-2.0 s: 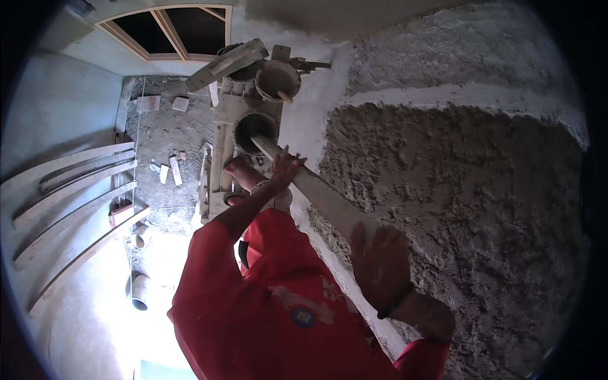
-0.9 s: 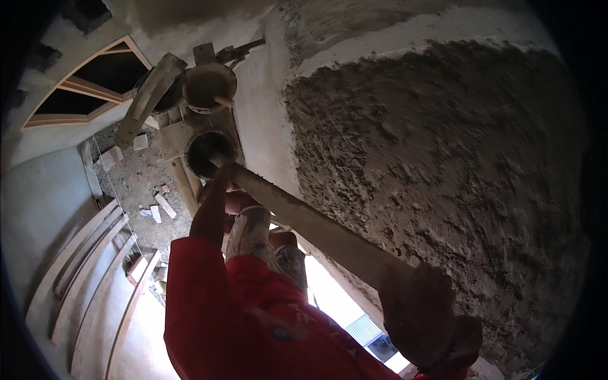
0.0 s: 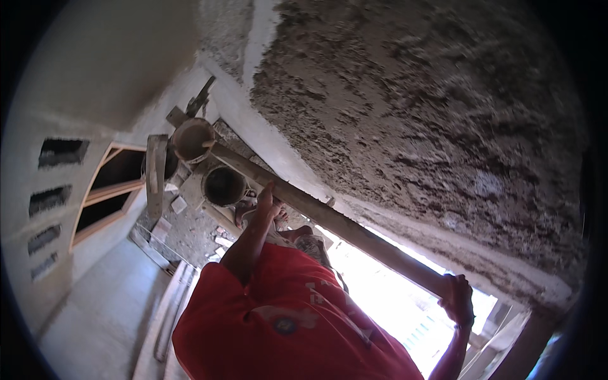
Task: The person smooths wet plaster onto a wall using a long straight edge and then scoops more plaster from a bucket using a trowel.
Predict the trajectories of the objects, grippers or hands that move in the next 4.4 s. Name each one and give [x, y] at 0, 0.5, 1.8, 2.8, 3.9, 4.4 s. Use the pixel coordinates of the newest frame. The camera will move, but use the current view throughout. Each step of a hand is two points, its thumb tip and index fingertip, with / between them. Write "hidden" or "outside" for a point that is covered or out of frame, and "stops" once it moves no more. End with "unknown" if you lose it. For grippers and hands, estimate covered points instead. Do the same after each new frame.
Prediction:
long straight edge screed board: [328, 218] [304, 205] [299, 174] [292, 160] [298, 151] [306, 157]
left hand: [271, 182]/[276, 180] [261, 170]/[260, 167] [276, 150]/[275, 152] [269, 131]/[269, 130] [277, 120]/[278, 123] [271, 117]/[271, 111]
right hand: [441, 303]/[448, 278] [393, 287]/[401, 277] [347, 225]/[346, 226] [337, 205]/[341, 206] [351, 211]/[355, 211] [343, 207]/[356, 209]

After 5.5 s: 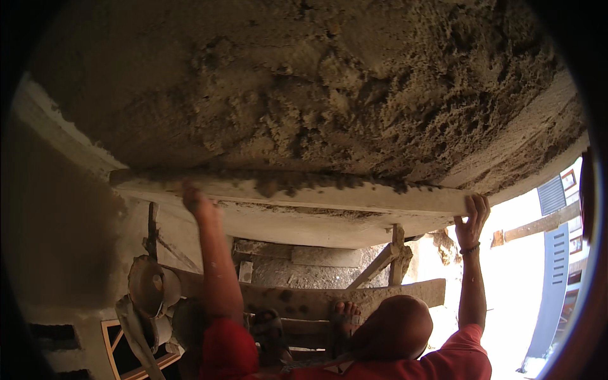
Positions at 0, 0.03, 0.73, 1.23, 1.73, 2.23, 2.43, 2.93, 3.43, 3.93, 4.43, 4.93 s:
long straight edge screed board: [299, 190] [306, 192] [301, 215] [255, 189] [281, 190] [281, 185] [275, 186] [271, 186] [292, 183] [278, 172] [289, 179] [294, 171]
left hand: [194, 183]/[190, 177] [203, 184]/[199, 178] [237, 200]/[244, 207] [155, 176]/[156, 173] [202, 183]/[205, 179] [168, 171]/[169, 165] [172, 176]/[179, 174] [161, 173]/[167, 167] [171, 169]/[175, 162] [145, 163]/[149, 154] [179, 159]/[181, 157] [147, 156]/[154, 151]
right hand: [462, 213]/[470, 198] [465, 215]/[474, 200] [437, 230]/[444, 213] [432, 208]/[437, 191] [465, 209]/[469, 198] [464, 201]/[466, 190] [463, 202]/[467, 192] [467, 197]/[470, 186] [475, 197]/[478, 188] [472, 177]/[476, 168] [483, 196]/[489, 186] [478, 179]/[485, 169]

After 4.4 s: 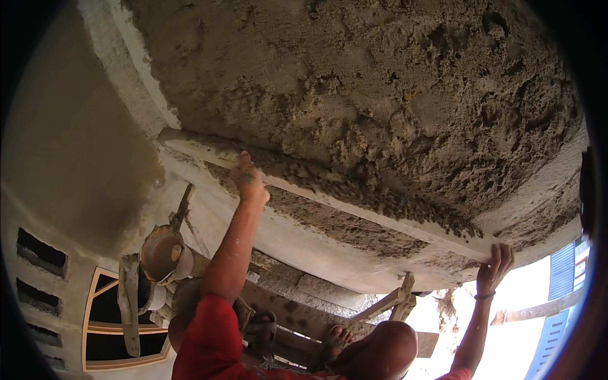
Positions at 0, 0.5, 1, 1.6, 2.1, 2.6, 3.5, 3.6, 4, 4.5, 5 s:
long straight edge screed board: [335, 198] [343, 191] [328, 203] [324, 252] [368, 334] hidden hidden hidden [68, 360] hidden [577, 154]
left hand: [243, 152]/[243, 152] [213, 140]/[220, 138] [215, 159]/[223, 159] [237, 227]/[246, 240] [235, 297]/[254, 311] [234, 325]/[241, 313] [139, 312]/[153, 299] [75, 287]/[92, 258] [200, 333]/[179, 330] [189, 306]/[211, 306] [213, 230]/[244, 244]
right hand: [490, 254]/[496, 244] [488, 235]/[494, 226] [500, 247]/[508, 234] unknown

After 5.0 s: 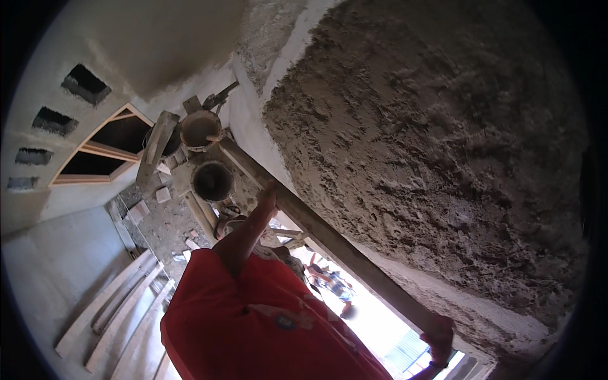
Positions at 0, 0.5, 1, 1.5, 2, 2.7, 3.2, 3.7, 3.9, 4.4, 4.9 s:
long straight edge screed board: [325, 235] [292, 194] [304, 179] [311, 180] [317, 186] [322, 191] [327, 194] [325, 197] [327, 196] [329, 183] [330, 193]
left hand: [273, 180]/[275, 185] [282, 162]/[277, 165] [288, 137]/[285, 134] [291, 126]/[288, 120] [289, 114]/[286, 107] [286, 104]/[285, 98] [284, 100]/[287, 96] [294, 123]/[298, 120] [296, 116]/[298, 112] [280, 80]/[283, 78] [305, 118]/[306, 114]
right hand: [419, 339]/[433, 320] [338, 288]/[343, 286] [334, 252]/[343, 255] [339, 251]/[343, 252] [344, 249]/[346, 248] [347, 247]/[350, 246] [351, 245]/[353, 246] [351, 260]/[353, 259] [354, 259]/[356, 260] [355, 242]/[358, 242] [357, 267]/[361, 266]

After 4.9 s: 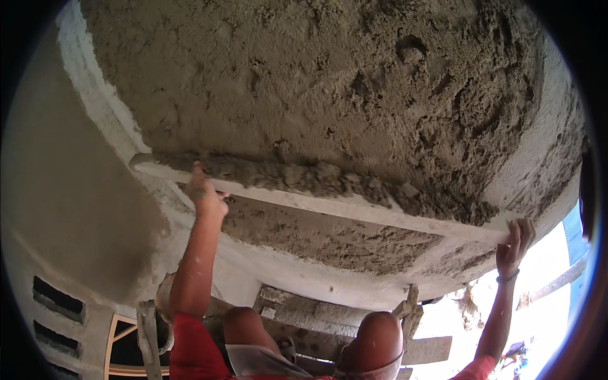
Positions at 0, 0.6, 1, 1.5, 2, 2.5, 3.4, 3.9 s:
long straight edge screed board: [328, 198] [300, 144] [314, 218] [271, 173] [260, 149] [242, 223] [208, 325] [161, 315]
left hand: [197, 164]/[204, 165] [134, 133]/[130, 136] [205, 190]/[217, 193] [143, 155]/[147, 152] [134, 149]/[135, 141] [150, 214]/[162, 216] [208, 334]/[225, 328] [204, 360]/[212, 336]
right hand: [511, 232]/[516, 220] [467, 168]/[475, 142] [483, 243]/[487, 231] [477, 199]/[482, 184] [478, 168]/[478, 140] [512, 230]/[512, 186] unknown

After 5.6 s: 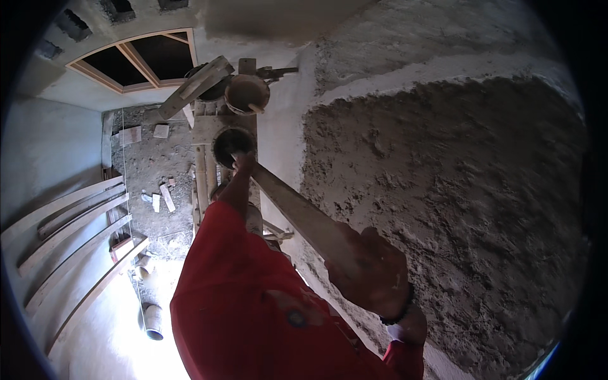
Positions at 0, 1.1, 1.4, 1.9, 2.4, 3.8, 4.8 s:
long straight edge screed board: [299, 213] [354, 259] [414, 259] [491, 251] [557, 275] [514, 322] [455, 277]
left hand: [253, 157]/[253, 155] [323, 157]/[310, 143] [424, 161]/[398, 123] [517, 197]/[503, 152] unknown
right hand: [338, 265]/[347, 227] [390, 365]/[392, 360] [387, 360]/[392, 362] [409, 367]/[416, 373] [442, 379]/outside outside [408, 355]/[416, 360]

